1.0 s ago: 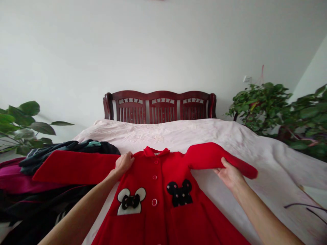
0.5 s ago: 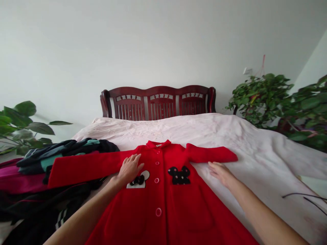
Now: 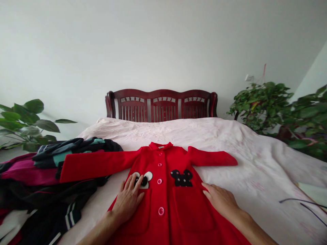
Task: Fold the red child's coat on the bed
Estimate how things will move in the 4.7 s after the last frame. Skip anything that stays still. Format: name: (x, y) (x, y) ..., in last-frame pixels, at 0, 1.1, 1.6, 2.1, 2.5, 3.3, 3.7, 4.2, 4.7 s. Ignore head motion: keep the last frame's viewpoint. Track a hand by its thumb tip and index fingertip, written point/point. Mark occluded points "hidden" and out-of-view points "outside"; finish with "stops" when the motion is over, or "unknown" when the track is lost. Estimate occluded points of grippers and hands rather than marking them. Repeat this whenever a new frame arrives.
red child's coat: (161, 193) (161, 188) (161, 189) (161, 190) (161, 190) (163, 193) (163, 191) (163, 201) (163, 201)
left hand: (140, 190)/(143, 175) (140, 191)/(143, 176) (140, 190)/(143, 175) (140, 190)/(143, 176) (140, 189)/(143, 175) (159, 177)/(160, 167) (167, 177)/(165, 167) (165, 202)/(163, 185) outside/(162, 220)
right hand: (206, 188)/(202, 184) (171, 157)/(170, 154) (184, 161)/(184, 156) unknown

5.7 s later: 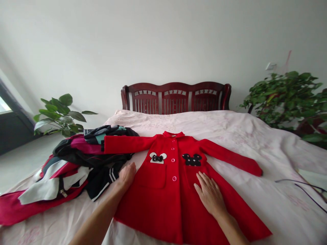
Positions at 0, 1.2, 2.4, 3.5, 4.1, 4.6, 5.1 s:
red child's coat: (175, 174) (174, 176) (175, 175) (174, 165) stops
left hand: (133, 166)/(135, 170) (171, 212)/(176, 193) (141, 157)/(142, 156) (153, 158)/(151, 152) (168, 191)/(170, 176) (140, 171)/(140, 166) unknown
right hand: (196, 184)/(196, 174) (189, 195)/(190, 178) (207, 150)/(206, 153) (206, 159)/(212, 154) (202, 173)/(202, 163) (211, 178)/(209, 172) (203, 175)/(201, 168)

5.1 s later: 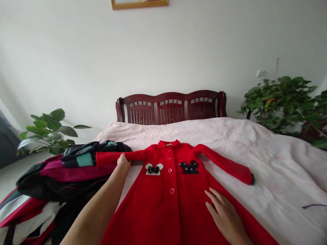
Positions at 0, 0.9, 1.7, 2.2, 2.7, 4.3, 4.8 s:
right hand: (208, 202)/(205, 191) (208, 204)/(204, 192) (216, 143)/(212, 142) (177, 161)/(176, 152) (191, 155)/(193, 156) (253, 229)/(258, 223) outside/(209, 234)

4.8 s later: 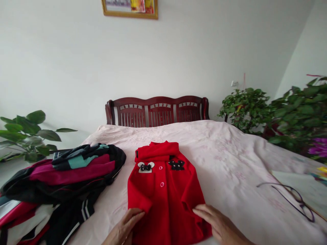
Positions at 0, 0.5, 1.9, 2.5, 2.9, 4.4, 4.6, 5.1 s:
red child's coat: (163, 186) (163, 183) (164, 173) (163, 174) (162, 172) (165, 181) stops
left hand: (131, 233)/(148, 214) (122, 230)/(138, 209) unknown
right hand: (216, 230)/(191, 212) (207, 211)/(194, 192) (197, 162)/(190, 162) (183, 157)/(184, 162) (185, 157)/(181, 155) (178, 174)/(174, 168) (172, 184)/(166, 181) (170, 185)/(169, 189)

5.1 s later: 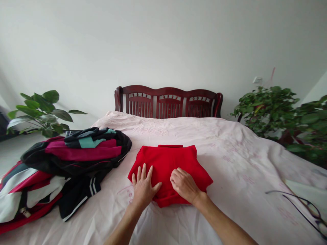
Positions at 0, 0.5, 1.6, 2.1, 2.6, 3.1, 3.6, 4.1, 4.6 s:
right hand: (174, 178)/(173, 182) (172, 166)/(171, 170) (179, 168)/(177, 171) (165, 154)/(164, 156) (163, 155)/(162, 156) (150, 156)/(150, 158) (153, 154)/(152, 155) (150, 160)/(149, 162) (187, 151)/(185, 156)

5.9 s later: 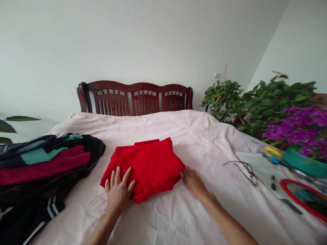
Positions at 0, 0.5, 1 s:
left hand: (132, 180)/(129, 168) (125, 174)/(123, 165) (121, 161)/(122, 164)
right hand: (186, 175)/(184, 167) (212, 173)/(209, 169) unknown

